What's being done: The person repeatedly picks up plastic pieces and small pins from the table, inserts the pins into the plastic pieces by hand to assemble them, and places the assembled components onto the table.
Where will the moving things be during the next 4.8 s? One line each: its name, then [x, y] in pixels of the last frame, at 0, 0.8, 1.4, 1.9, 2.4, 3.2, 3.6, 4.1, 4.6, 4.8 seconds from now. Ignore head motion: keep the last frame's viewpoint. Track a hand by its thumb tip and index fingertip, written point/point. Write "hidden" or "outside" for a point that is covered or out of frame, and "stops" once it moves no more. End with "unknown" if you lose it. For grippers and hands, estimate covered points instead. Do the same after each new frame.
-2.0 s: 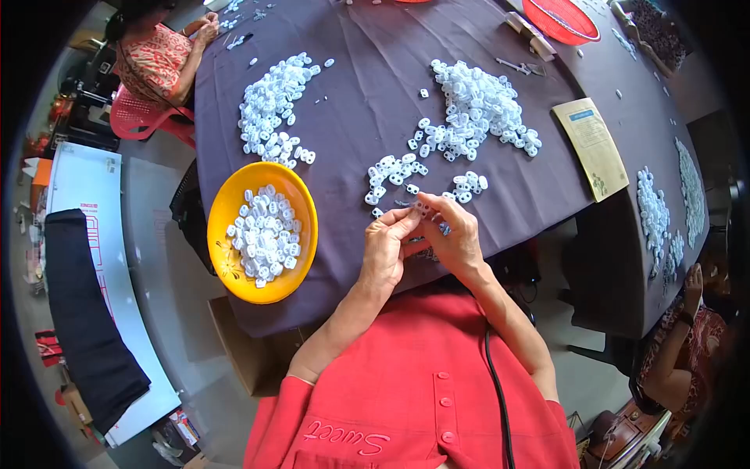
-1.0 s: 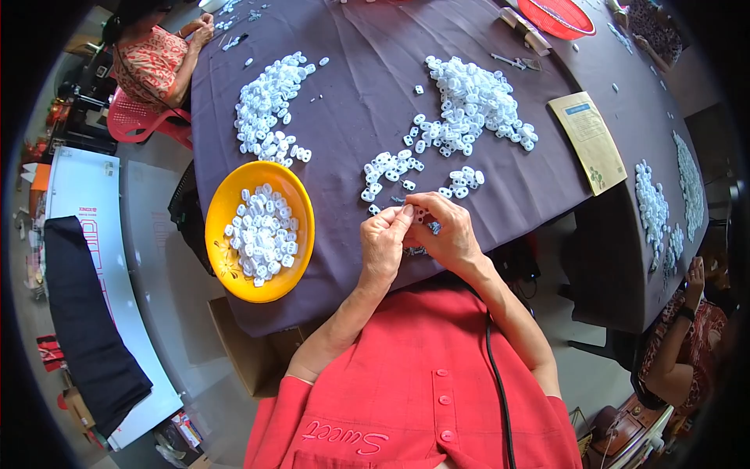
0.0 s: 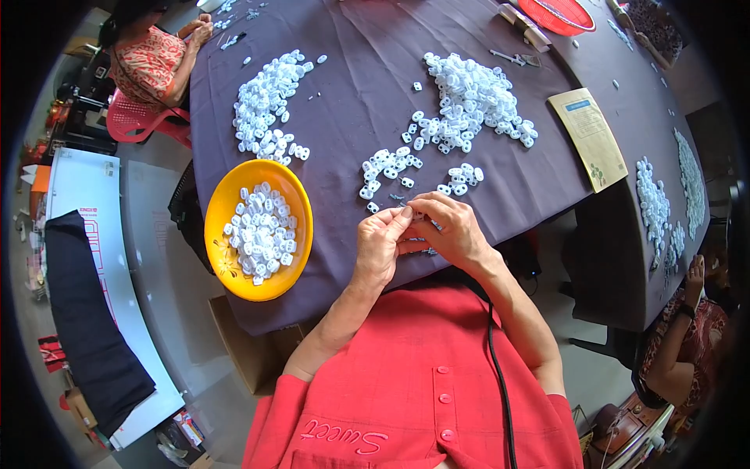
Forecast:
white oval plastic piece: [414, 212] [414, 211] [406, 215] [276, 225] hidden hidden hidden hidden hidden hidden
left hand: [404, 205]/[418, 211] [406, 208]/[418, 211] [390, 210]/[401, 213] [272, 221]/[283, 228] [346, 213]/[345, 216] [406, 204]/[409, 214] [402, 203]/[408, 214] [402, 203]/[411, 214] stops
right hand: [417, 219]/[413, 204] [417, 219]/[415, 204] [422, 218]/[421, 200] [410, 198]/[409, 197] [413, 195]/[417, 192] [418, 204]/[419, 203] stops

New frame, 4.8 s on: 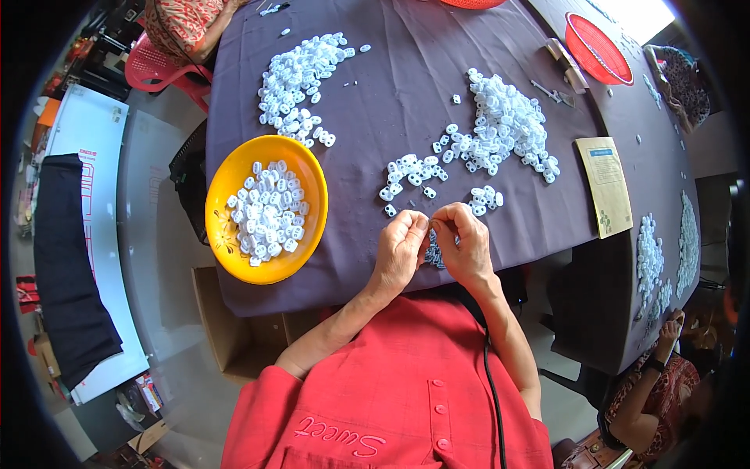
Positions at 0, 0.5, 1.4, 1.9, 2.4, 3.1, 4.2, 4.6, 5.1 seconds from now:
small metal pin: [430, 220] [437, 222] [456, 229] [450, 229] [451, 229] [426, 224] [421, 226] [422, 228] [428, 227]
left hand: [423, 216]/[429, 230] [434, 221]/[431, 225] [450, 227]/[453, 229] [445, 228]/[447, 229] [445, 226]/[446, 230] [417, 223]/[419, 229] [415, 226]/[420, 232] [417, 228]/[417, 232] [421, 227]/[420, 231]
right hand: [438, 220]/[439, 219] [444, 220]/[441, 230] [464, 225]/[460, 239] [458, 228]/[456, 237] [452, 234]/[454, 232] [436, 220]/[433, 231] [429, 221]/[428, 229] [430, 222]/[427, 230] [436, 222]/[436, 234]

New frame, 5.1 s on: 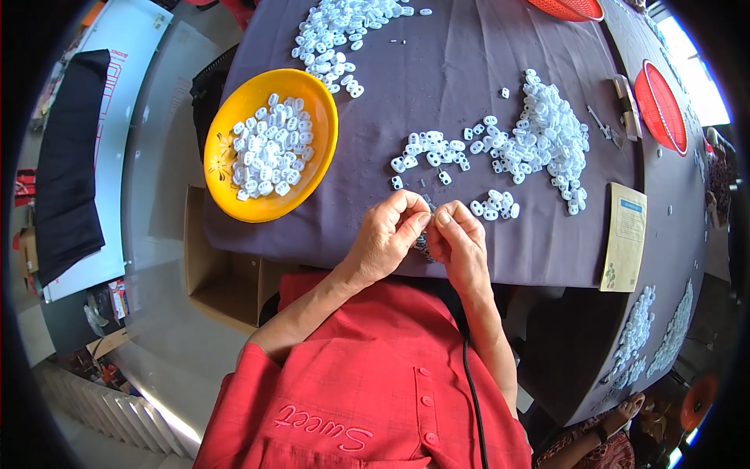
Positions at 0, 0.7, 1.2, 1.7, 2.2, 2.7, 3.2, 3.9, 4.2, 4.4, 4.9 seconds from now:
small metal pin: [432, 213] [441, 221] [439, 223] [437, 224] [434, 225] [442, 224] [443, 220] [426, 224] [433, 224] [424, 223] [420, 224]
left hand: [426, 211]/[424, 215] [435, 224]/[436, 220] [433, 224]/[433, 229] [430, 225]/[433, 227] [429, 219]/[429, 222] [433, 225]/[434, 223] [409, 217]/[411, 218] [415, 216]/[418, 216] [393, 185]/[405, 176] [391, 183]/[399, 175] [394, 184]/[398, 178]
right hand: [443, 211]/[438, 224] [452, 214]/[450, 237] [445, 219]/[443, 241] [447, 218]/[443, 240] [443, 227]/[438, 230] [454, 221]/[449, 244] [448, 221]/[450, 224] [433, 229]/[433, 226] [438, 230]/[439, 227] [434, 228]/[432, 225] [430, 228]/[427, 226]

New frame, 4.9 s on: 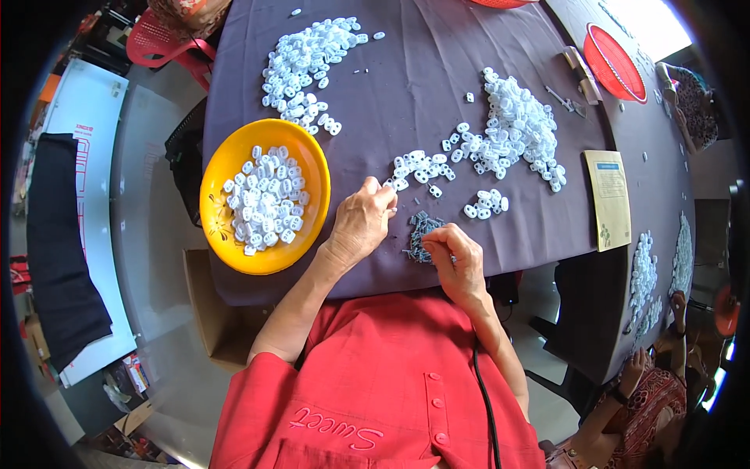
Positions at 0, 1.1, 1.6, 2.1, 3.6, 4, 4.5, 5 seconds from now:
white oval plastic piece: [393, 208] [428, 228] [429, 225] [424, 226] hidden hidden [410, 195] [417, 206]
small metal pin: [423, 239] [430, 231] [430, 228] [425, 229] [382, 215] [385, 212] [394, 210] [400, 208]
left hand: [388, 208]/[390, 201] [423, 226]/[427, 221] [426, 225]/[428, 222] [420, 223]/[423, 220] [376, 214]/[374, 208] [378, 212]/[377, 205] [387, 212]/[386, 203] [397, 208]/[397, 203]
right hand: [432, 241]/[430, 240] [437, 229]/[436, 229] [435, 228]/[436, 230] [431, 231]/[431, 227] [394, 199]/[396, 191] [402, 211]/[402, 204] [414, 195]/[409, 187] [421, 208]/[417, 196]

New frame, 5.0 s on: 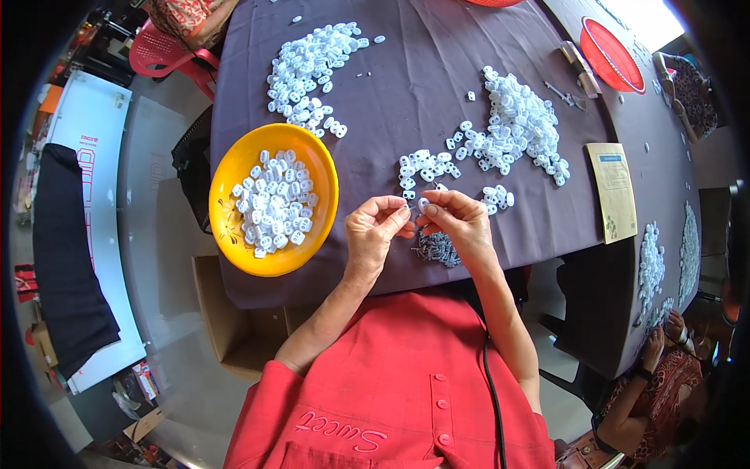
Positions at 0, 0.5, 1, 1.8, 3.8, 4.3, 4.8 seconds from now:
white oval plastic piece: [424, 204] [419, 207] [418, 208] [417, 203] [434, 216] stops
left hand: [404, 207]/[405, 202] [405, 212]/[406, 206] [406, 212]/[407, 206] [413, 206]/[414, 200] [428, 212]/[435, 218] [427, 215]/[433, 223] [425, 210]/[432, 214]
right hand: [428, 206]/[424, 195] [424, 209]/[419, 197] [422, 209]/[418, 200] [426, 209]/[423, 200] [436, 223]/[437, 207] [437, 225]/[438, 212] [436, 226]/[437, 203]

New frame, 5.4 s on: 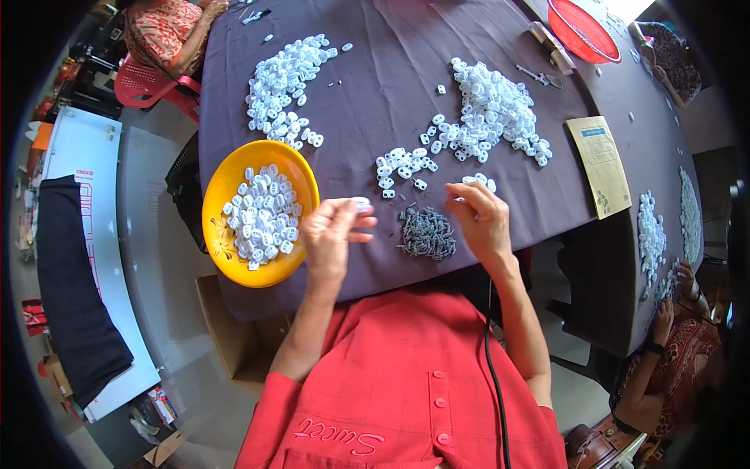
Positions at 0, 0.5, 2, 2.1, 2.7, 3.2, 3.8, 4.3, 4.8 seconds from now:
white oval plastic piece: [361, 204] [278, 220] hidden hidden hidden hidden hidden hidden hidden
white oval plastic piece: [388, 193] [388, 193] [410, 211] [411, 214] [418, 221] stops
left hand: [352, 202]/[360, 201] [281, 214]/[284, 225] [405, 208]/[407, 200] [407, 211]/[409, 203] [415, 218]/[414, 210] [419, 218]/[419, 214] [417, 213]/[416, 208] stops
right hand: [447, 206]/[446, 192] [403, 201]/[407, 199] [431, 225]/[429, 221] [430, 226]/[428, 222] [426, 227]/[428, 221] [432, 227]/[433, 221] [433, 220]/[433, 217] [429, 221]/[429, 220] [429, 222]/[427, 220]

